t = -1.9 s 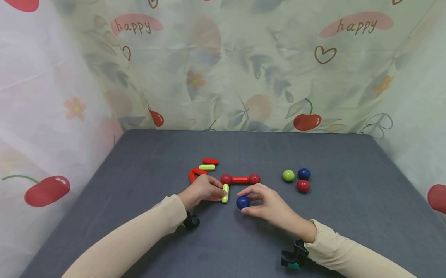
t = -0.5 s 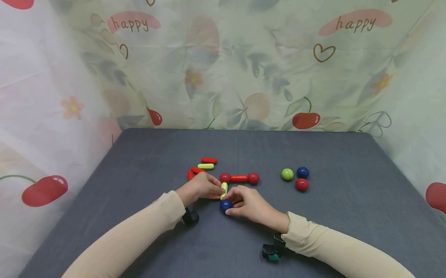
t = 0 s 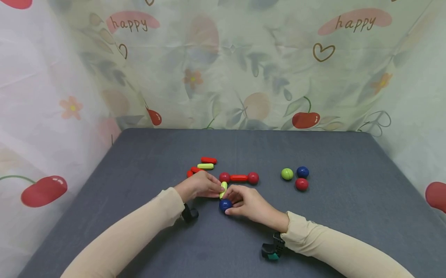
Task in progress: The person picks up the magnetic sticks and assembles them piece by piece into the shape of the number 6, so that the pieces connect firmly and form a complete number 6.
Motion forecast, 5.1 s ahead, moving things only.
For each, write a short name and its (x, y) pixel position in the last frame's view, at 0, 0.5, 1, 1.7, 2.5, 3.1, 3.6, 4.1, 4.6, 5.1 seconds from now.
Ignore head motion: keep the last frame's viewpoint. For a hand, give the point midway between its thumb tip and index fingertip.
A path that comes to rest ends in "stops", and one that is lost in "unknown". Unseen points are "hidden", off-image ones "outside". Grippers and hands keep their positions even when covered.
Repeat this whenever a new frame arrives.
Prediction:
red magnetic stick: (190, 174) (190, 174) (190, 174) (190, 174) (190, 174) (193, 180) (192, 179) (193, 176) (202, 184) (206, 201)
left hand: (224, 186) (224, 186) (224, 186) (210, 160) (191, 171) (194, 174) (192, 174) (195, 170) (202, 178) (208, 195)

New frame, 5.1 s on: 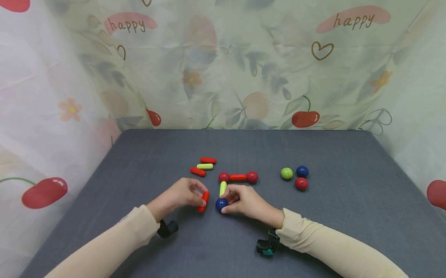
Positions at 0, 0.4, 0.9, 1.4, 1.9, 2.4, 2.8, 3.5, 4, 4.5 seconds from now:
red magnetic stick: (203, 202) (205, 217) (212, 225) (216, 224) (218, 222) stops
left hand: (207, 195) (210, 210) (216, 218) (220, 218) stops
right hand: (222, 203) (222, 203) (222, 202) (222, 202) (222, 202) (222, 201) (221, 200) (222, 200) (230, 188) (267, 168)

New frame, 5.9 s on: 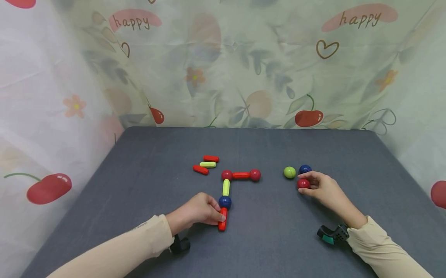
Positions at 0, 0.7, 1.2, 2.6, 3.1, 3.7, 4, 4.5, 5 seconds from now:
red magnetic ball: (304, 185) (295, 184) (267, 198) (223, 237) stops
right hand: (295, 182) (288, 182) (262, 196) (221, 235) stops

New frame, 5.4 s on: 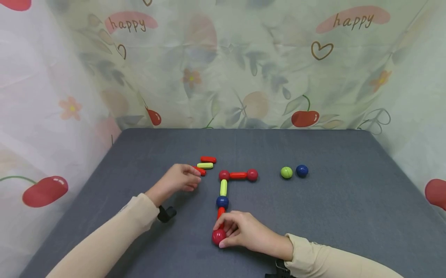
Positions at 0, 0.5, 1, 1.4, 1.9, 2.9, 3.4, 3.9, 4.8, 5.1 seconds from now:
red magnetic stick: (199, 171) (199, 171) (199, 170) (199, 173) (221, 171) (251, 202) stops
left hand: (202, 177) (196, 165) (196, 170) (196, 172) (218, 171) (245, 199) (245, 199) (243, 190) (226, 192) (227, 192)

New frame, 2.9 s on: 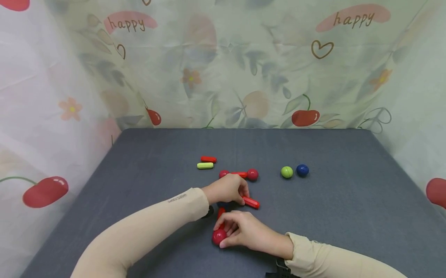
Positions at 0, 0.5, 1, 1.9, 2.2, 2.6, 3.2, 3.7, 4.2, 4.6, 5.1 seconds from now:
red magnetic stick: (251, 202) (251, 202) (250, 202) (250, 202) (250, 202) (250, 202) (250, 202) (250, 202) (248, 202) (244, 203) (238, 203)
left hand: (245, 199) (246, 199) (243, 190) (226, 192) stops
right hand: (218, 234) (218, 234) (218, 234) (218, 233) (218, 233) (219, 232) (243, 191) (245, 199) (244, 200) (239, 201) (234, 202)

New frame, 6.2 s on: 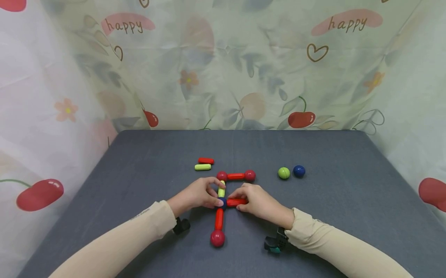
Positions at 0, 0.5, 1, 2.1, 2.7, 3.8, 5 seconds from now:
yellow-green magnetic stick: (203, 167) (203, 167) (203, 167) (203, 167) (203, 167) (221, 170) (250, 237)

